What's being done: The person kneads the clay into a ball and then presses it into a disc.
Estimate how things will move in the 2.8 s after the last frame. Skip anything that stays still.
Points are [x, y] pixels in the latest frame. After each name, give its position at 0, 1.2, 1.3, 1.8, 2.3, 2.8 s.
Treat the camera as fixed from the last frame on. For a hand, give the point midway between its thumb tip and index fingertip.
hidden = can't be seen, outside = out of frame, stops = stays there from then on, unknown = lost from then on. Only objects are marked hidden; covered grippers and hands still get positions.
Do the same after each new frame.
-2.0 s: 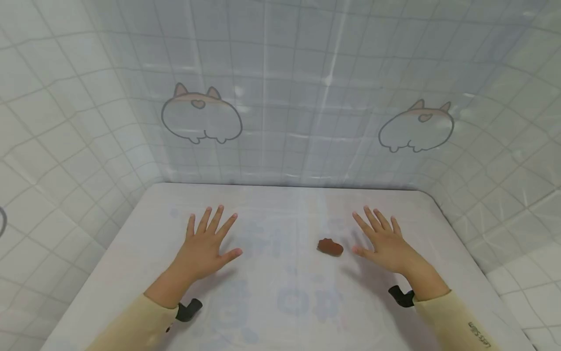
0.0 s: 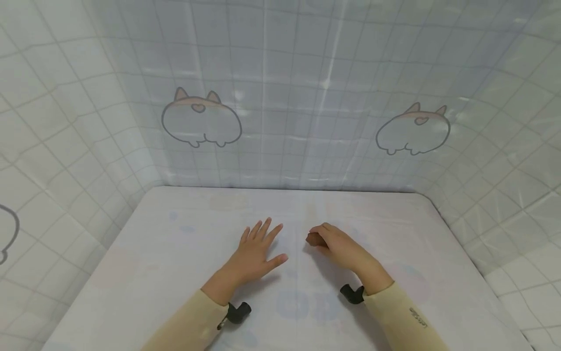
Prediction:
brown clay lump: [315, 240] [293, 220] [289, 222] [284, 228] [283, 233] hidden
left hand: [276, 242] [271, 204] [269, 204] [264, 205] [261, 209] [267, 211]
right hand: [306, 243] [279, 222] [277, 223] [271, 229] [281, 214] [279, 203]

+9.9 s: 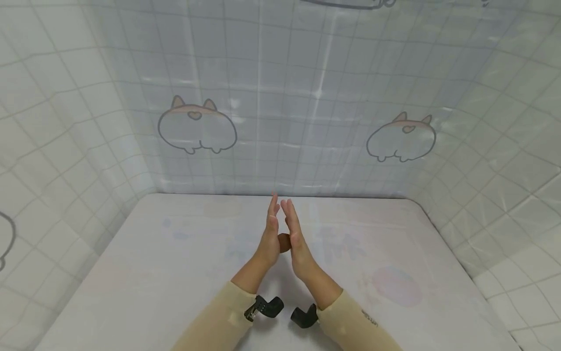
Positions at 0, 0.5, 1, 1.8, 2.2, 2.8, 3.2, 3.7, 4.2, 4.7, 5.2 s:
brown clay lump: [284, 243] [295, 243] [294, 241] [284, 240] [289, 239] [291, 239] [283, 239] [291, 243] [297, 244] [286, 243] [284, 243]
left hand: [266, 205] [281, 215] [277, 214] [267, 203] [271, 209] [274, 214] [264, 206] [278, 216] [284, 220] [270, 211] [271, 209]
right hand: [285, 216] [298, 204] [297, 202] [286, 214] [295, 207] [290, 202] [280, 212] [295, 211] [303, 202] [285, 212] [283, 216]

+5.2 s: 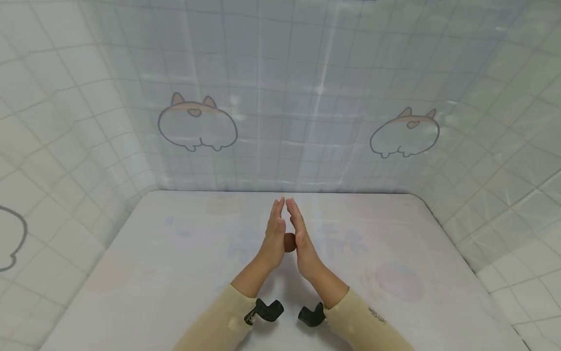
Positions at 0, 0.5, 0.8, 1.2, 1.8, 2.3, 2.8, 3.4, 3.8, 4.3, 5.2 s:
left hand: [275, 208] [288, 220] [280, 219] [268, 209] [283, 216] [280, 216] [273, 209] [286, 217] [273, 208] [266, 202] [278, 214]
right hand: [289, 216] [298, 203] [289, 207] [280, 218] [298, 202] [294, 206] [290, 214] [300, 200] [286, 208] [284, 217] [294, 204]

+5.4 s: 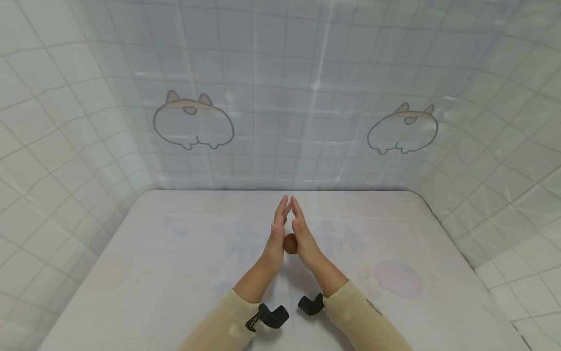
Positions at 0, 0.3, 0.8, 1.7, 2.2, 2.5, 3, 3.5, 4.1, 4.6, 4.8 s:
left hand: [272, 210] [267, 204] [270, 206] [277, 211] [261, 201] [264, 204] [274, 212] [268, 208] [281, 214] [284, 219] [276, 215]
right hand: [286, 207] [280, 213] [284, 213] [299, 198] [277, 214] [282, 210] [292, 200] [284, 209] [298, 204] [302, 198] [294, 200]

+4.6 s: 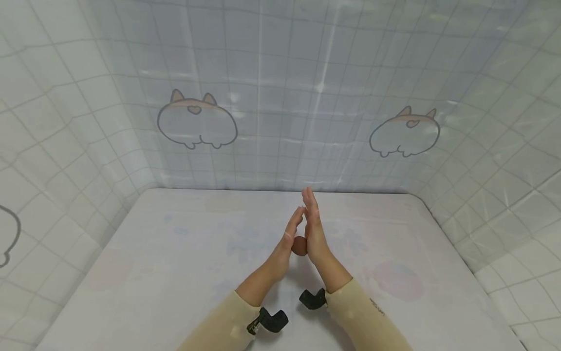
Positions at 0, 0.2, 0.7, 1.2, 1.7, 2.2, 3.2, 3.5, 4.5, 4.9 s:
brown clay lump: [300, 246] [295, 245] [289, 245] [293, 245] [295, 245] [288, 246] [294, 247] [294, 245] [289, 242] [293, 243]
left hand: [287, 220] [279, 215] [267, 205] [276, 212] [280, 218] [271, 209] [277, 214] [278, 215] [267, 199] [276, 208]
right hand: [305, 198] [297, 201] [288, 211] [299, 203] [293, 200] [282, 211] [294, 205] [298, 198] [293, 206] [300, 197]

